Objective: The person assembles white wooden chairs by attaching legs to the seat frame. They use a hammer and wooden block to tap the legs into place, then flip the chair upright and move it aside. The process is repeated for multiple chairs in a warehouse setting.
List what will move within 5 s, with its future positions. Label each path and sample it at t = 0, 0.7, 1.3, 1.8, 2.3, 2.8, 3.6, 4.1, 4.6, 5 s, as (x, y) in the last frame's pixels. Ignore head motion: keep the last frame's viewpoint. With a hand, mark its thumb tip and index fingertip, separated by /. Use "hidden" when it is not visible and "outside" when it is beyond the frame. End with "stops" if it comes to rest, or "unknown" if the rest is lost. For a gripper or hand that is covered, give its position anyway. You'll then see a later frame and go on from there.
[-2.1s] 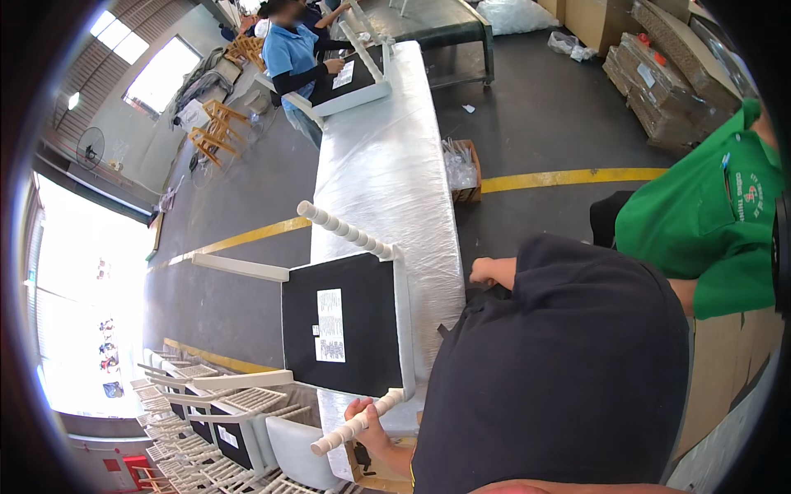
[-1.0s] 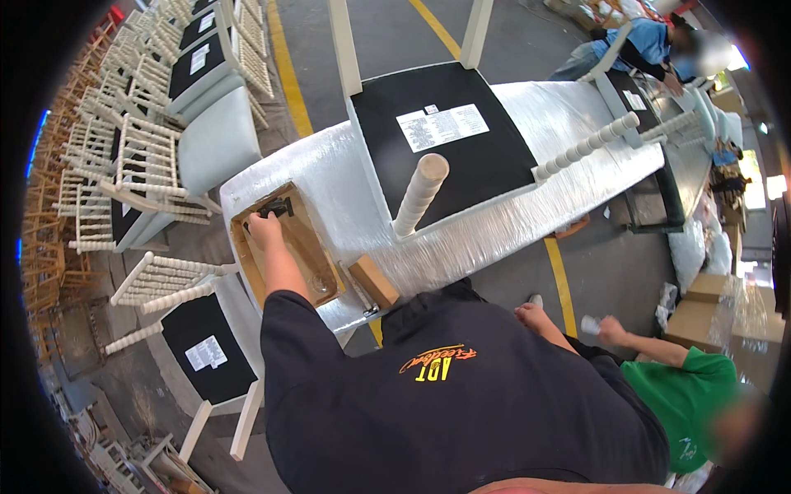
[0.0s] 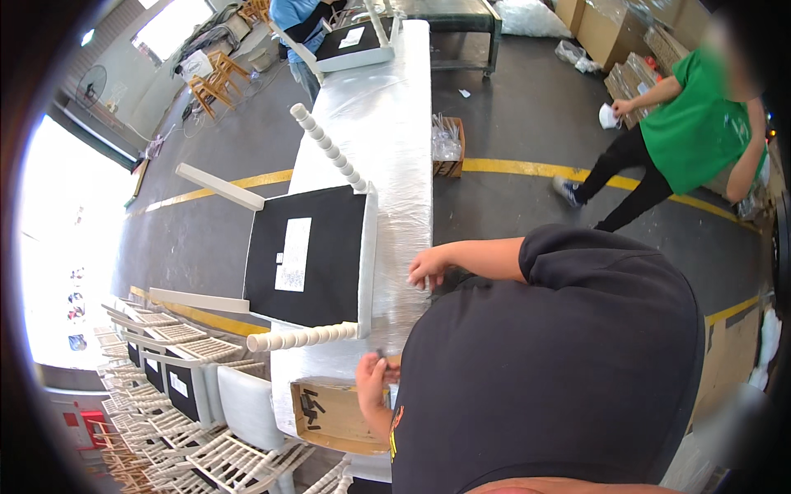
wooden block: (392, 367) (395, 362) (397, 364) (373, 274) (350, 243) (349, 244) (362, 237) (363, 230) (363, 223) (367, 210)
small dark metal plate: (381, 354) (401, 273) (388, 271) stops
left hand: (383, 362)/(381, 357) (390, 359)/(392, 358) (383, 362)/(375, 368) (360, 297)/(366, 302) (338, 262)/(349, 267) (345, 256)/(331, 265) (372, 252)/(341, 259) (372, 248)/(346, 252) (406, 301)/(399, 300) (395, 366)/(398, 369)
right hand: (409, 280)/(416, 284) (405, 274)/(412, 278) (473, 262)/(477, 264) (510, 275)/(515, 278) (488, 206)/(489, 212) (513, 231)/(514, 238) (499, 206)/(502, 213) (452, 200)/(452, 201) (389, 234)/(362, 222) (382, 225)/(367, 209)

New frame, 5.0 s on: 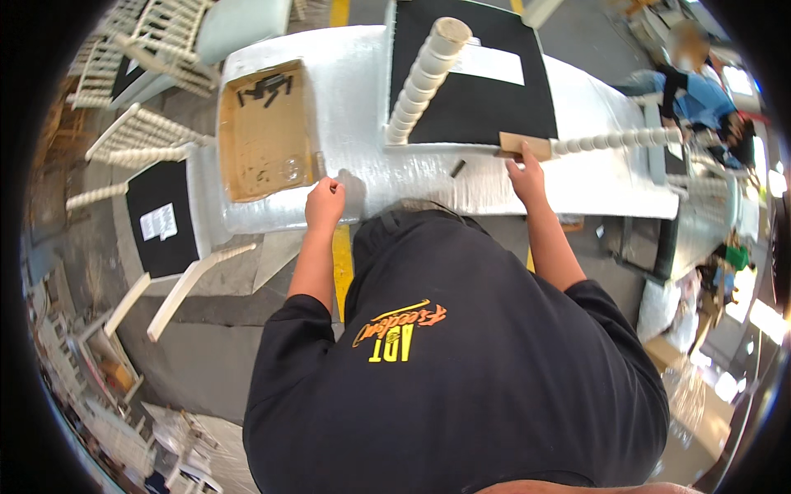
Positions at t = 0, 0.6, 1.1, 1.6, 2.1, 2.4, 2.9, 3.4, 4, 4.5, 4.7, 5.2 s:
small dark metal plate: (457, 168) (457, 168) (442, 175) (467, 121) (463, 126) stops
small metal hammer: (320, 167) (320, 167) (320, 167) (320, 167) (322, 174) (354, 214) (449, 181) (438, 183) stops
left hand: (340, 185)/(336, 188) (447, 177)/(442, 167) (438, 185)/(433, 172) (459, 129)/(452, 122) (332, 194)/(318, 192) (342, 212)/(337, 204) (427, 183)/(429, 175) (250, 172)/(249, 172) (263, 177)/(259, 176) (263, 176)/(260, 178) (265, 175)/(261, 177) (260, 169)/(259, 173)

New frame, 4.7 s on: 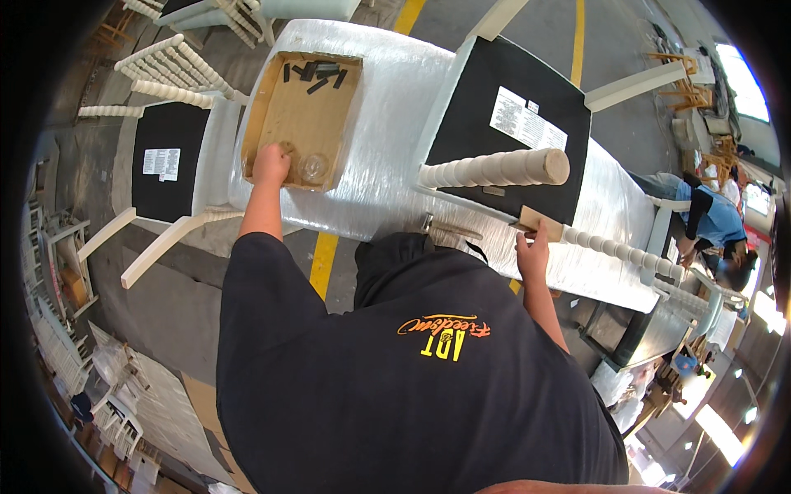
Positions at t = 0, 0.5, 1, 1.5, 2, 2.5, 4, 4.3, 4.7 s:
left hand: (284, 156)/(279, 156) (281, 150)/(279, 152) (287, 147)/(283, 151) (290, 146)/(287, 149) (283, 149)/(281, 150) (287, 147)/(284, 148) (491, 172)/(487, 169) (481, 170)/(481, 162) (473, 186)/(474, 176)
right hand: (519, 235)/(540, 219) (519, 233)/(540, 218) (519, 233)/(540, 217) (518, 233)/(540, 217) (518, 233)/(540, 218) (519, 233)/(540, 218) (525, 217)/(530, 208) (522, 217)/(528, 207) (515, 222)/(528, 206)

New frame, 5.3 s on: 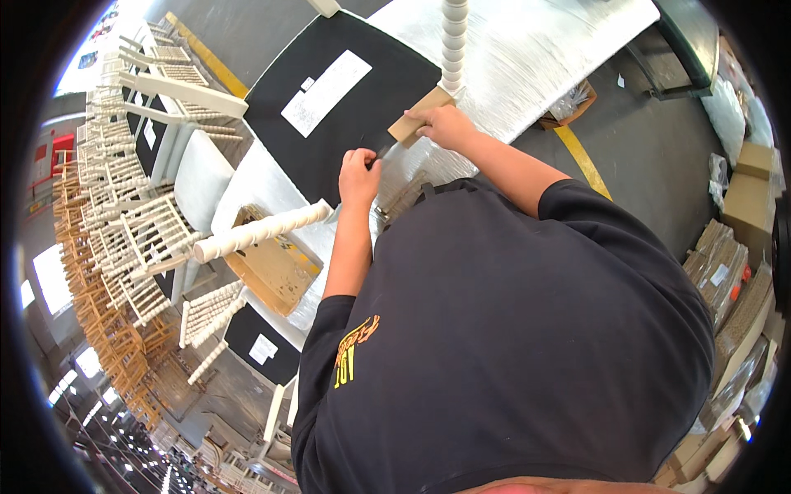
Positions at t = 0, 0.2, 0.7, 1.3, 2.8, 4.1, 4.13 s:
wooden block: (419, 116) (418, 117) (418, 118) (419, 117) (417, 130) (447, 149) (447, 149)
left hand: (378, 162)/(371, 157) (382, 158)/(375, 153) (381, 160)/(373, 155) (383, 155)/(377, 146) (383, 152)/(380, 150) (390, 153)/(388, 149) (389, 152)/(387, 149)
right hand: (419, 134)/(405, 116) (418, 134)/(405, 116) (419, 134)/(406, 116) (420, 134)/(405, 114) (429, 137)/(415, 123) (380, 133)/(378, 131) (378, 132)/(377, 130)

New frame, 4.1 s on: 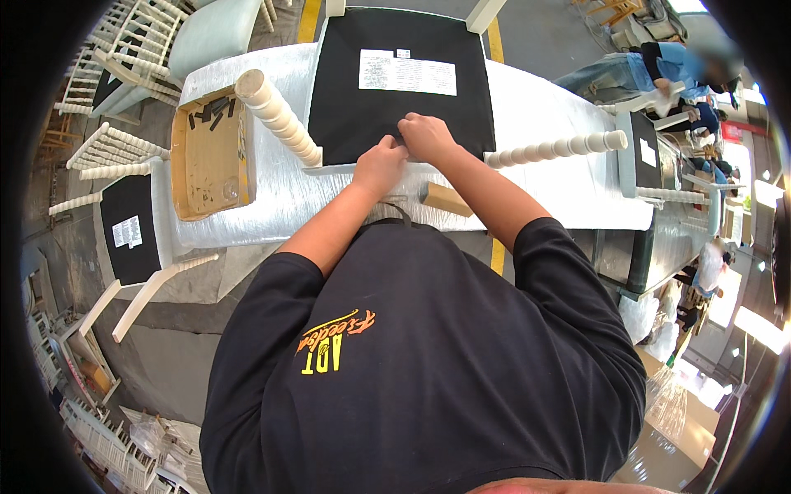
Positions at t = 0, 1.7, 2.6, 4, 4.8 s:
small metal hammer: (393, 198) (393, 198) (393, 198) hidden (454, 193)
right hand: (408, 138)/(408, 135) (426, 154)/(428, 154) (424, 154)/(427, 155) (381, 207)/(378, 196) (448, 206)/(453, 203)

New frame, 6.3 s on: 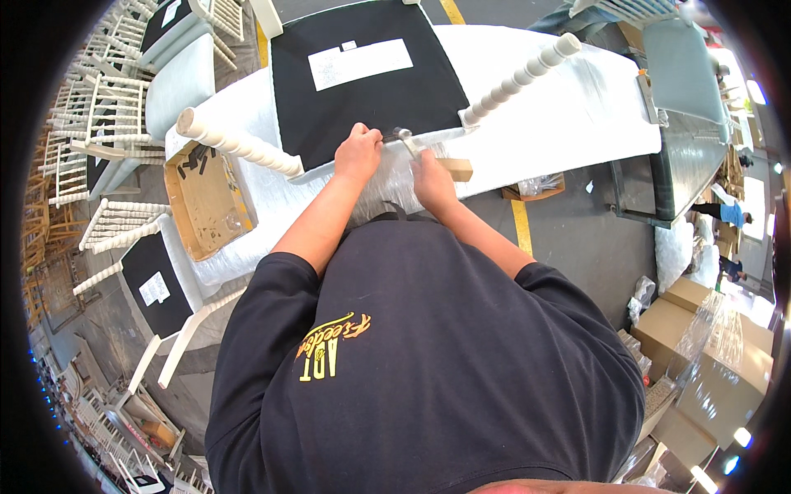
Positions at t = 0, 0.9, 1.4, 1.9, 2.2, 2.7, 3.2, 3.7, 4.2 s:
small metal hammer: (412, 148) (425, 143) (418, 145) (413, 145) (418, 146) (428, 143) (415, 141) (409, 183) (392, 171)
right hand: (413, 163)/(420, 158) (423, 161)/(429, 157) (418, 162)/(426, 160) (417, 160)/(426, 157) (418, 162)/(427, 157) (418, 162)/(425, 157) (416, 163)/(425, 161) (415, 193)/(422, 188) (391, 121)/(389, 117)

